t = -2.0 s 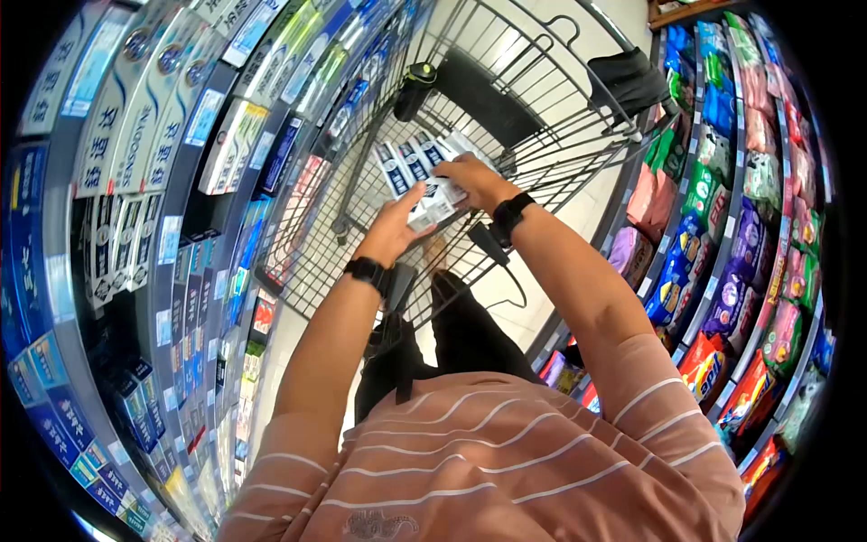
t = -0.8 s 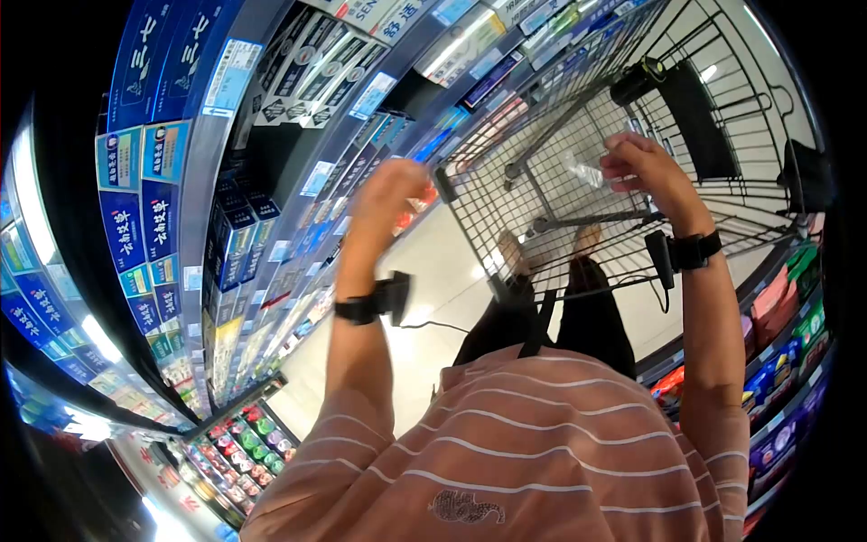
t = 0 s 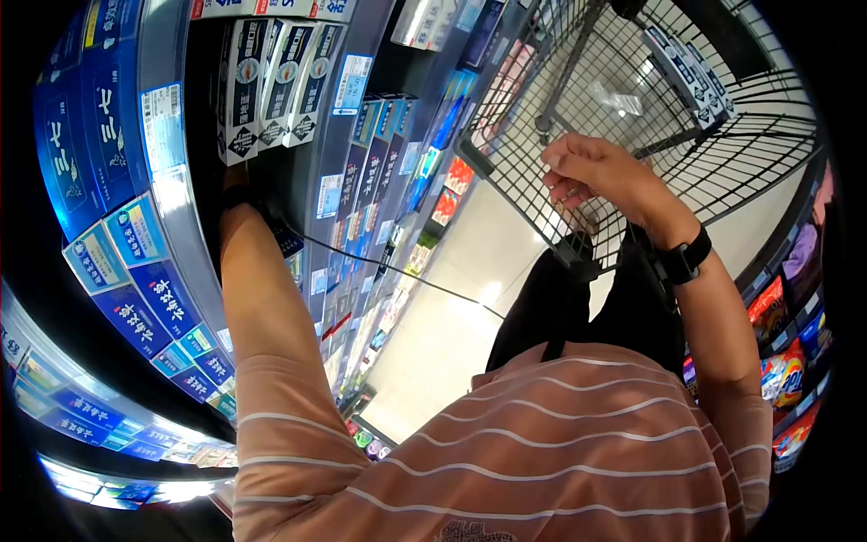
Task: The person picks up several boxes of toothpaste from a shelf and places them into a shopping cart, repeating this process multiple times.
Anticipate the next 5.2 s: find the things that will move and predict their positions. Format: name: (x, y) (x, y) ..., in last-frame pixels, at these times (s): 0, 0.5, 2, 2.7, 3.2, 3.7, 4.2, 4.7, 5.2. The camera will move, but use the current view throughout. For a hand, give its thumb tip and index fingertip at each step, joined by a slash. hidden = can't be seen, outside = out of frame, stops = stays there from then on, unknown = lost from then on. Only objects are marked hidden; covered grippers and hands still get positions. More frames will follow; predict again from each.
white and navy toothpaste box: hidden (272, 177) (695, 46) (676, 54) (683, 63) (686, 73) (685, 84) stops
left hand: (246, 154)/(231, 150) (263, 159)/(246, 147) (571, 184)/(556, 178) (601, 169)/(586, 168) (608, 176)/(597, 178) (611, 181)/(599, 180) (452, 174)/(443, 160) (219, 161)/(223, 154) (235, 130)/(209, 113)
right hand: (556, 160)/(550, 168) (553, 168)/(546, 173) (710, 69)/(715, 52) (685, 75)/(695, 61) (703, 99)/(706, 100) (710, 93)/(711, 97) (701, 58)/(702, 65) (620, 59)/(609, 64) (493, 148)/(488, 150)

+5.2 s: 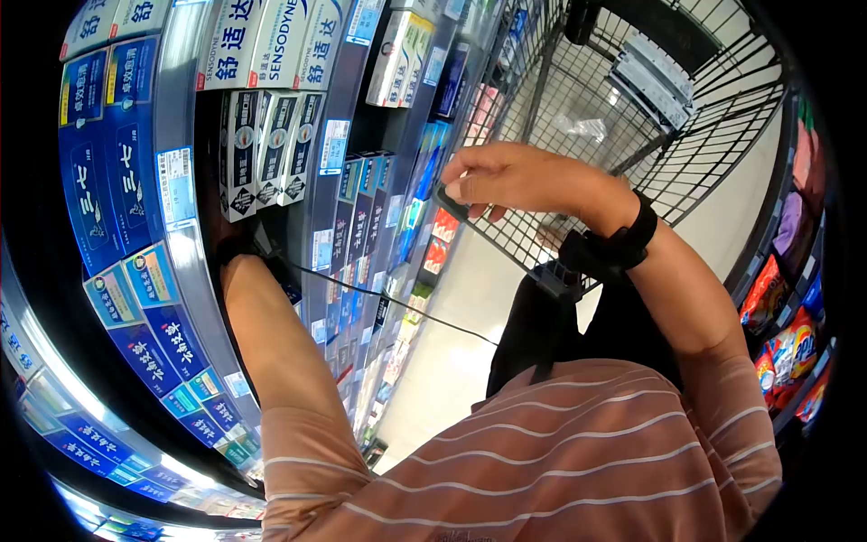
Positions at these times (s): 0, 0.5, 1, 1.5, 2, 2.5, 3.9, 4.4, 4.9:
bunch of white and navy toothpaste boxes: (268, 149) (270, 152) (246, 166) (238, 181) (243, 178) (237, 232) (250, 254) (242, 240) (259, 246)
left hand: (233, 191)/(208, 174) (235, 206)/(226, 190) (242, 192)/(241, 183) (248, 199)/(230, 184) (247, 193)/(229, 166) (231, 211)/(217, 191) (222, 254)/(233, 245) (243, 243)/(254, 224) (294, 285)/(309, 263)
right hand: (452, 190)/(451, 193) (350, 181)/(366, 153) (254, 187)/(296, 149) (236, 180)/(270, 136) (227, 156)/(270, 132) (207, 178)/(231, 188) (229, 246)/(271, 189) (225, 242)/(267, 173) (295, 291)/(306, 191)

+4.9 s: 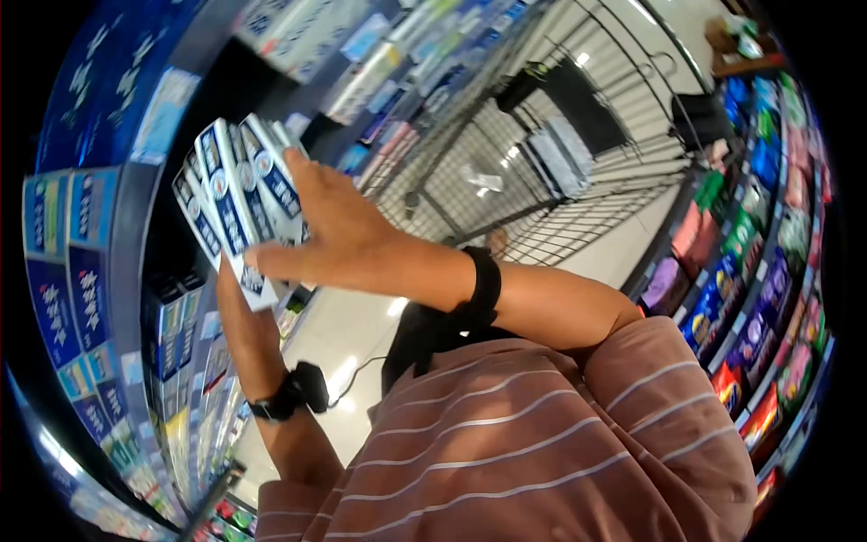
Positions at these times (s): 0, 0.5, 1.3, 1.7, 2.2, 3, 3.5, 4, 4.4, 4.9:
bunch of white and navy toothpaste boxes: (244, 201) (511, 148) (579, 127) (569, 133) (568, 133) (568, 131) (555, 134) (556, 128) (553, 133) (550, 132)
left hand: (230, 259)/(246, 240) (492, 180)/(481, 166) (583, 136)/(568, 137) (584, 153)/(554, 151) (577, 157)/(547, 148) (579, 146)/(549, 149) (578, 150)/(550, 160) (564, 139)/(543, 152) (560, 145)/(544, 156) (559, 145)/(537, 153)
right hand: (264, 255)/(291, 167) (566, 193)/(553, 136) (604, 140)/(602, 125) (593, 150)/(603, 131) (596, 153)/(604, 141) (601, 134)/(605, 130) (579, 138)/(582, 122) (574, 144)/(586, 139) (583, 152)/(586, 151) (574, 127)/(572, 114)

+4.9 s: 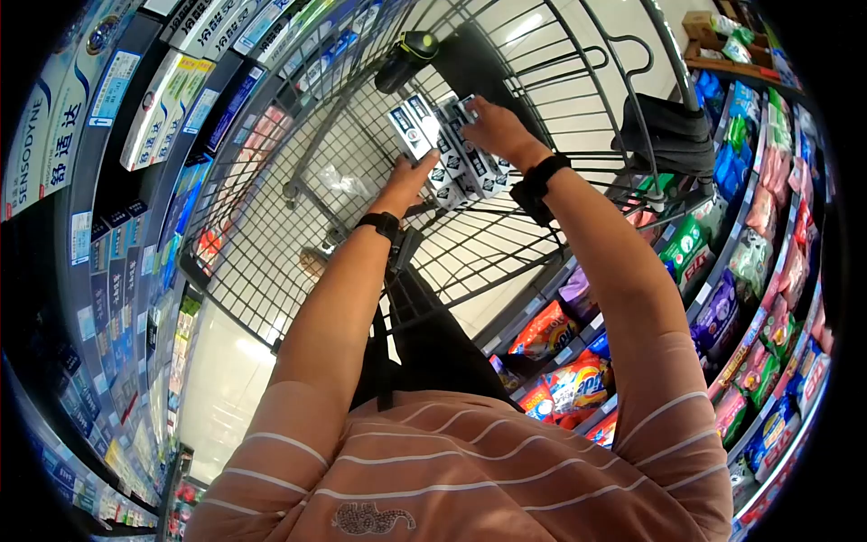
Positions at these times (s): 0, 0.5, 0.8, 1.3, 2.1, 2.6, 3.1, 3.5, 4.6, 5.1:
bunch of white and navy toothpaste boxes: (433, 129) (436, 144) (442, 142) (440, 150) (455, 151) (460, 159) stops
left hand: (439, 152)/(415, 155) (445, 178)/(422, 162) (443, 175)/(425, 159) (453, 182)/(425, 170) (454, 188)/(431, 171) (340, 240)/(335, 222) (113, 322)/(117, 294) (123, 352)/(126, 330) (217, 334)/(219, 321) (210, 329)/(211, 316)
right hand: (464, 129)/(466, 106) (414, 139)/(411, 115) (439, 160)/(434, 129) (409, 121)/(401, 100) (413, 152)/(413, 129) (373, 212)/(374, 186) (294, 315)/(295, 290) (248, 357)/(252, 335) (264, 346)/(262, 334) (260, 345)/(260, 333)

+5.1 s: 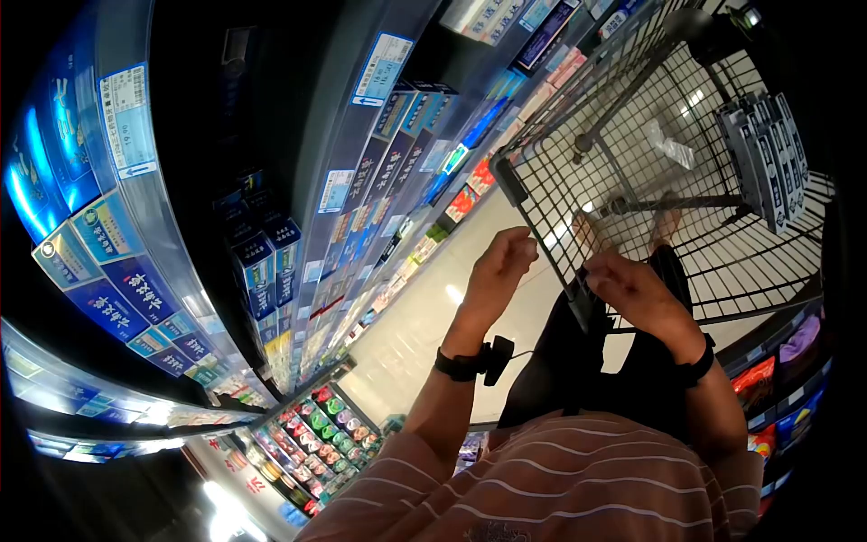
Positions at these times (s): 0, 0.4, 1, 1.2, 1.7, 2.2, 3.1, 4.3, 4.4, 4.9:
left hand: (529, 247)/(528, 234) (380, 150)/(374, 125) (246, 51)/(233, 59) (248, 48)/(234, 53) (252, 54)/(239, 52) (256, 59)/(246, 45) (230, 96)/(221, 100) (251, 117)/(230, 114) (252, 119)/(233, 117) (314, 192)/(294, 171)
right hand: (596, 285)/(591, 271) (586, 283)/(584, 270) (594, 284)/(589, 270) (592, 285)/(588, 274) (593, 286)/(589, 279) (599, 282)/(591, 278) (596, 284)/(586, 281) (581, 283)/(573, 282) (583, 285)/(574, 282) (607, 314)/(595, 308)

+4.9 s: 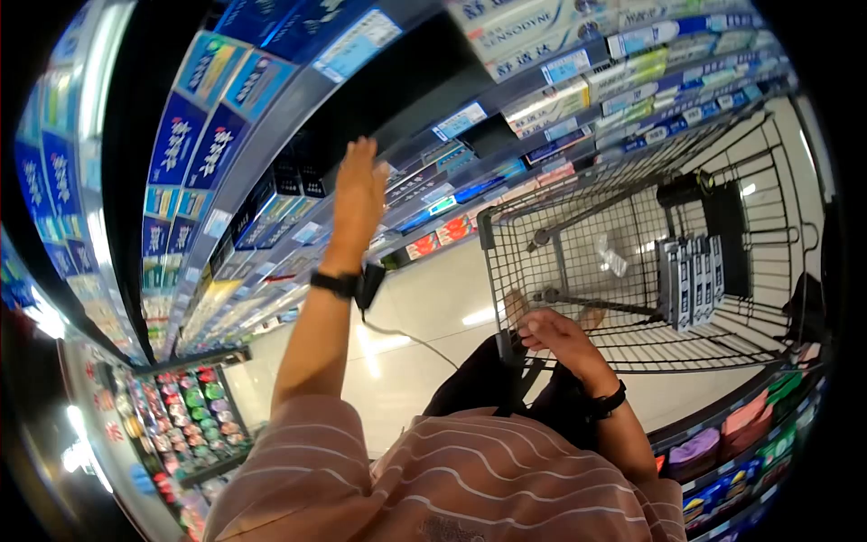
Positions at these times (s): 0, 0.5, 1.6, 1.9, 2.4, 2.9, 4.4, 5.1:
white Sensodyne toothpaste box: (508, 7) (508, 7) (508, 7) (508, 7) outside (447, 56) (323, 177) (294, 180)
left hand: (383, 168)/(374, 147) (376, 338)/(371, 324) (343, 254)/(355, 236) (453, 57)/(423, 30) (473, 15)/(465, 12) (373, 93)/(393, 90) (310, 308)/(329, 311) (320, 312)/(335, 316)
right hand: (535, 324)/(525, 324) (415, 255)/(418, 243) (485, 124)/(497, 121) (537, 247)/(541, 232) (540, 259)/(537, 247) (467, 196)/(476, 181) (299, 141)/(303, 122) (298, 192)/(306, 153)

